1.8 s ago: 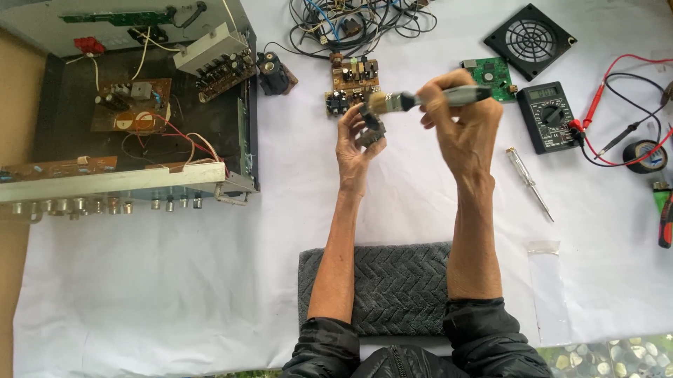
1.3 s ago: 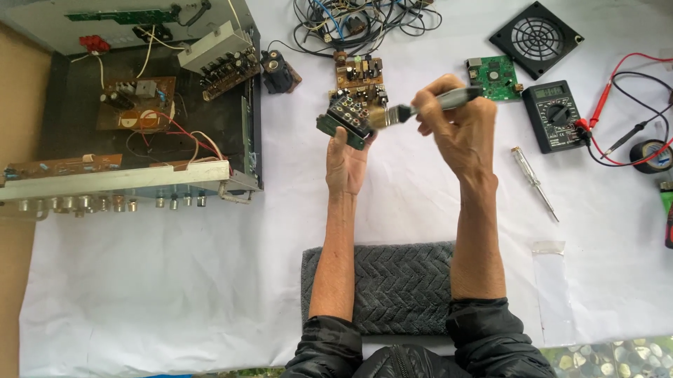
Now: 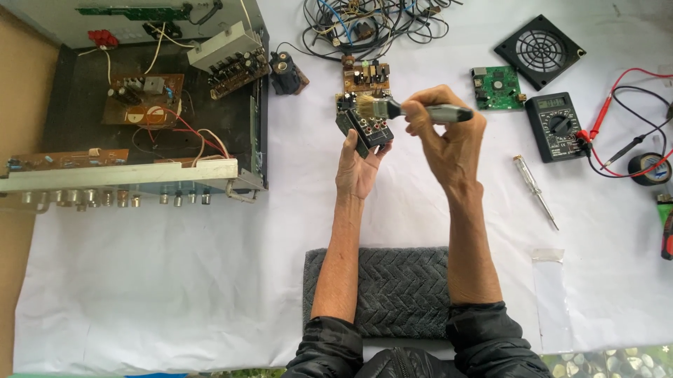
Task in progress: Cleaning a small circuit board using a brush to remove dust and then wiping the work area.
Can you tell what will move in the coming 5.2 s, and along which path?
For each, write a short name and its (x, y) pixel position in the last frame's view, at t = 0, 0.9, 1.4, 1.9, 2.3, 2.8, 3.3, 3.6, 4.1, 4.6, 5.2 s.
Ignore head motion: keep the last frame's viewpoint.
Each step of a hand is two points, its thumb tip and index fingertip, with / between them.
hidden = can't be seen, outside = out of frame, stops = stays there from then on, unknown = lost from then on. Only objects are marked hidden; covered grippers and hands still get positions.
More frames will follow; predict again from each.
paintbrush with black and grey handle: (412, 110) (421, 114) (431, 107) (435, 105) (436, 102) (415, 126) (435, 104) (421, 109) (437, 110) (418, 118) (421, 113)
left hand: (348, 127)/(367, 117) (348, 126)/(370, 119) (347, 125)/(373, 117) (349, 125)/(376, 114) (345, 126)/(371, 114) (344, 125)/(368, 116) (339, 127)/(368, 116) (335, 128)/(365, 119) (333, 124)/(359, 115) stops
right hand: (404, 101)/(408, 105) (415, 102)/(415, 113) (429, 93)/(427, 104) (438, 88)/(434, 101) (441, 86)/(436, 99) (410, 114)/(412, 128) (437, 91)/(431, 102) (420, 96)/(417, 107) (443, 93)/(433, 105) (418, 106)/(414, 116) (419, 100)/(416, 111)

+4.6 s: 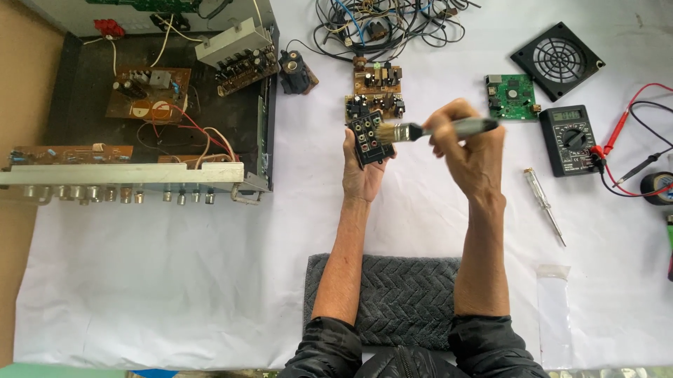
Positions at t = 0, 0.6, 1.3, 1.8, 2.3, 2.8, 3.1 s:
paintbrush with black and grey handle: (431, 130) (434, 124) (426, 120) (425, 126) (455, 114) (465, 113) (455, 121)
small circuit board with black jack block: (370, 140) (366, 134) (386, 139) (383, 140) (387, 138) (395, 135) (392, 131)
left hand: (344, 125)/(371, 119) (340, 126)/(365, 119) (374, 133)/(381, 120) (375, 132)/(386, 116) (385, 134)/(380, 105) (415, 147)/(389, 109) (412, 143)/(385, 107)
right hand: (432, 118)/(426, 127) (432, 110)/(429, 122) (426, 106)/(422, 118) (423, 113)/(420, 125) (458, 99)/(448, 112) (475, 96)/(464, 108) (463, 100)/(453, 115)

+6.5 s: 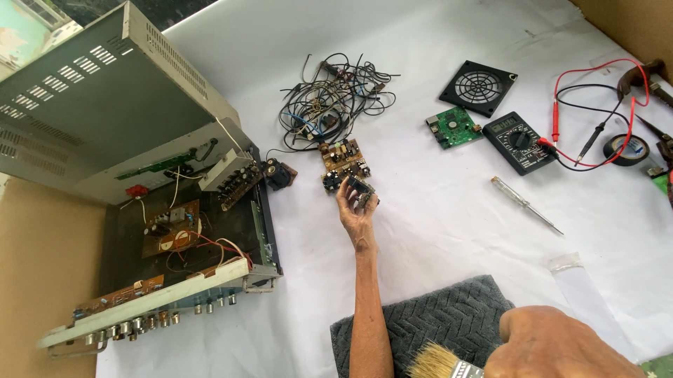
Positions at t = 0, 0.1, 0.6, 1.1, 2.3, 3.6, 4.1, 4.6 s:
paintbrush with black and grey handle: hidden hidden hidden (465, 354) (400, 169) (418, 172) (427, 177) (426, 178)
small circuit board with black jack block: (360, 193) (359, 192) (360, 193) (360, 193) (358, 196) (364, 199) (365, 207) (361, 206)
left hand: (378, 194)/(346, 178) (378, 194)/(347, 178) (378, 194)/(347, 179) (375, 196)/(347, 180) (343, 195)/(362, 185) (348, 197)/(364, 187) (347, 206)/(368, 195) (343, 207)/(363, 195)

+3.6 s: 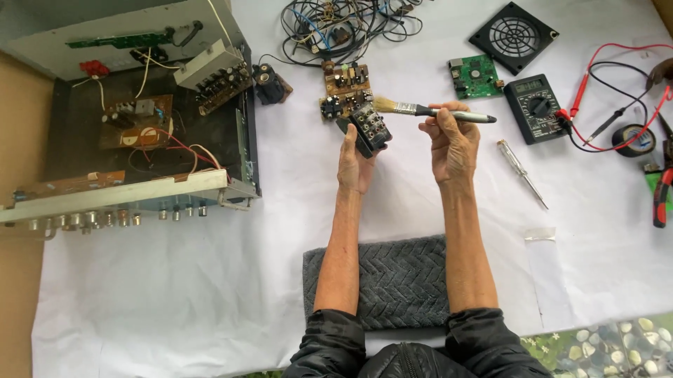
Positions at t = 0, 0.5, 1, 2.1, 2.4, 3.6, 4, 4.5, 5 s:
paintbrush with black and grey handle: (433, 111) (439, 121) (440, 120) (432, 118) (428, 116) (425, 118) (419, 120) (425, 115) (431, 112)
small circuit board with black jack block: (366, 130) (366, 139) (361, 137) (351, 130) (351, 129) (341, 133) (343, 131) (357, 129) (367, 130)
left hand: (350, 124)/(369, 118) (348, 133)/(372, 127) (343, 133)/(367, 125) (342, 132)/(354, 117) (346, 133)/(352, 118) (334, 131)/(334, 122) (346, 130)/(328, 111) (374, 131)/(342, 108) (383, 132)/(350, 103)
right hand: (442, 109)/(445, 106) (455, 105)/(454, 107) (454, 106)/(449, 112) (450, 108)/(439, 112) (443, 109)/(435, 110) (439, 110)/(433, 113) (431, 111)/(426, 114) (437, 108)/(432, 110) (443, 107)/(438, 108)

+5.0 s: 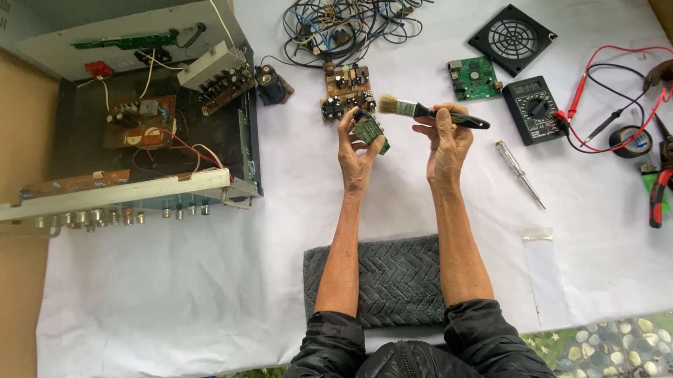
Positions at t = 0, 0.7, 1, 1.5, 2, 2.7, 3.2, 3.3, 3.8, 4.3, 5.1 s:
paintbrush with black and grey handle: (432, 113) (421, 114) (417, 115) (438, 110) (435, 110) (413, 116) (427, 113) (429, 114) (426, 114) (426, 113) (408, 117)
small circuit board with black jack block: (369, 131) (375, 130) (384, 133) (360, 126) (355, 124) (363, 129) (358, 127) (357, 127) (359, 126) (362, 127) (370, 128)
left hand: (385, 133)/(353, 105) (398, 141)/(350, 105) (388, 139)/(368, 114) (352, 132)/(344, 113) (348, 131)/(337, 110) (364, 134)/(343, 113) (350, 130)/(338, 114) (350, 130)/(339, 114) (355, 133)/(340, 111) (360, 136)/(342, 113) (369, 133)/(350, 109)
right hand: (444, 109)/(439, 110) (432, 111)/(427, 109) (423, 113)/(421, 111) (450, 110)/(446, 108) (453, 110)/(447, 109) (418, 115)/(416, 113) (439, 110)/(435, 109) (440, 110)/(437, 110) (437, 110)/(433, 110) (437, 110)/(433, 110) (413, 116)/(412, 113)

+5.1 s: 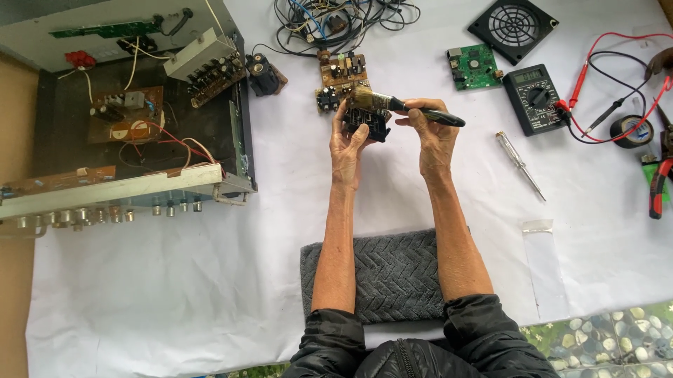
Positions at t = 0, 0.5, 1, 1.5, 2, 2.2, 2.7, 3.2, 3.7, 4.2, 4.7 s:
paintbrush with black and grey handle: (406, 108) (414, 105) (415, 104) (404, 109) (396, 118) (395, 112) (375, 125) (404, 111) (397, 113) (407, 111) (408, 110)
small circuit board with black jack block: (366, 120) (365, 120) (361, 119) (359, 118) (352, 118) (352, 118) (344, 118) (333, 114) (339, 114) stops
left hand: (365, 125)/(346, 100) (370, 124)/(345, 98) (368, 123)/(340, 99) (360, 121)/(336, 100) (357, 121)/(330, 99) (362, 120)/(334, 98) (348, 118)/(324, 102) (331, 120)/(308, 105) (338, 120)/(315, 100) (350, 119)/(319, 98) (342, 120)/(320, 102)
right hand: (412, 107)/(410, 104) (423, 103)/(419, 102) (426, 103)/(422, 101) (411, 108)/(409, 105) (398, 119)/(395, 117) (400, 116)/(397, 113) (375, 136)/(373, 130) (409, 112)/(406, 110) (405, 112)/(399, 111) (412, 107)/(407, 106) (422, 106)/(416, 106)

